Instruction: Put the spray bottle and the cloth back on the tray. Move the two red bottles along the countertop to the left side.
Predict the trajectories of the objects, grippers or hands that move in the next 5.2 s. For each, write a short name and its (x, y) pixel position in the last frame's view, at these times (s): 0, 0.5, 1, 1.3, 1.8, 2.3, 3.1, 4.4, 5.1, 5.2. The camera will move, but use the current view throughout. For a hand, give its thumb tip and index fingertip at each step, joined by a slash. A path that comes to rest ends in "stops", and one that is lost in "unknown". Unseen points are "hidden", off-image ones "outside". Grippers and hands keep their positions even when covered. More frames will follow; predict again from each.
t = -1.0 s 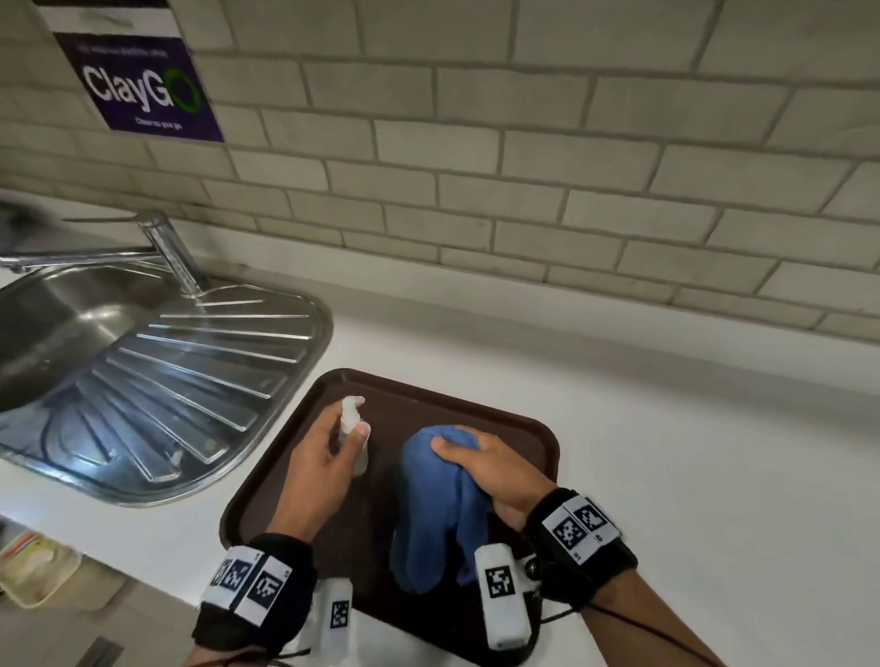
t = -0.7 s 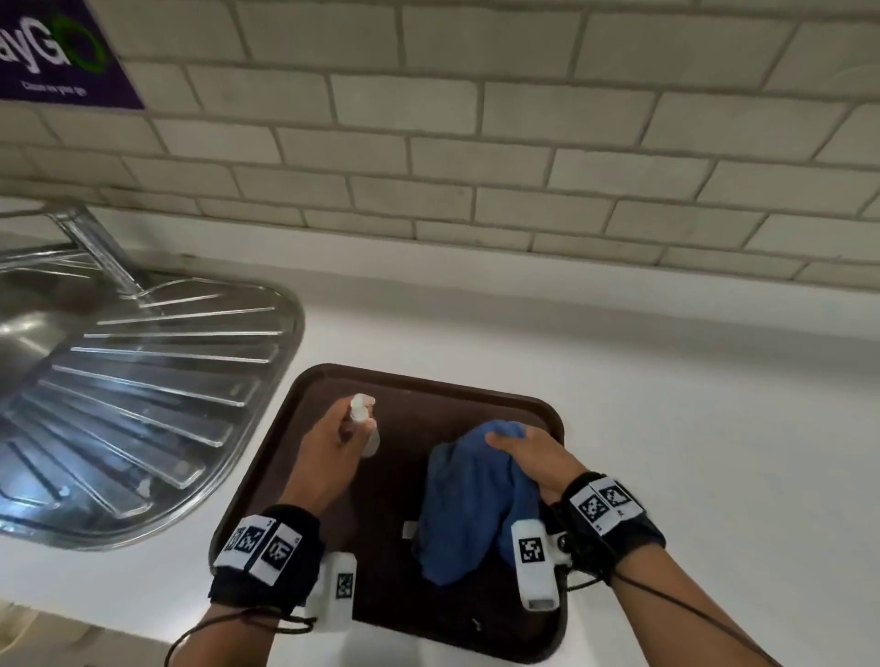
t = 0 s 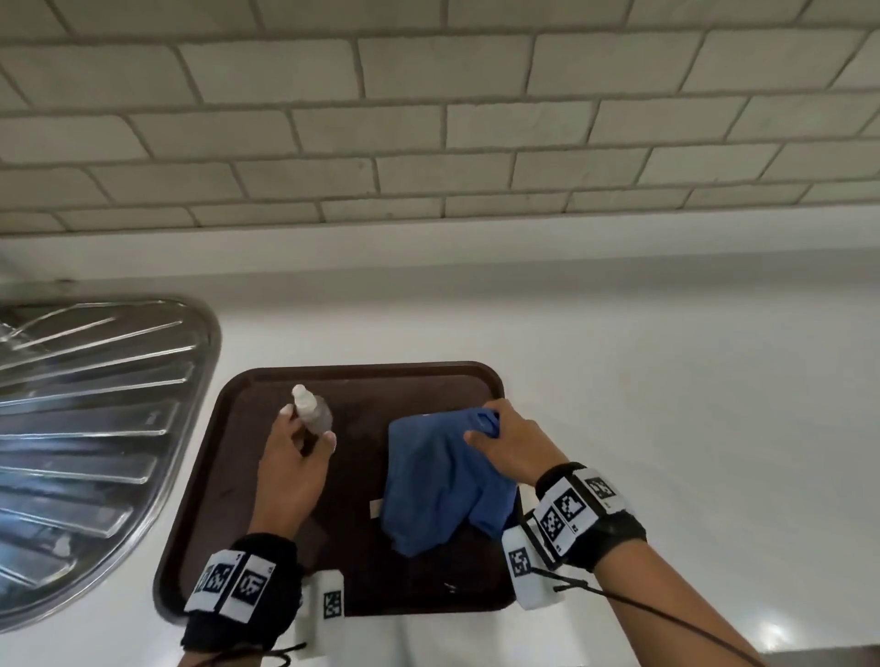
blue cloth: (440, 476) (436, 444) stops
red squeeze bottle: hidden outside outside outside outside outside outside (877, 270) (700, 225) (692, 227)
red squeeze bottle: hidden outside outside outside outside outside outside outside (800, 215) (787, 217)
left hand: (332, 436)/(304, 405) (509, 506)/(483, 460) outside outside outside outside outside outside (745, 212)/(717, 180) (737, 213)/(708, 186)
right hand: (469, 431)/(481, 414) (617, 484)/(614, 457) outside outside outside outside outside outside (804, 206)/(802, 183) (791, 209)/(791, 189)

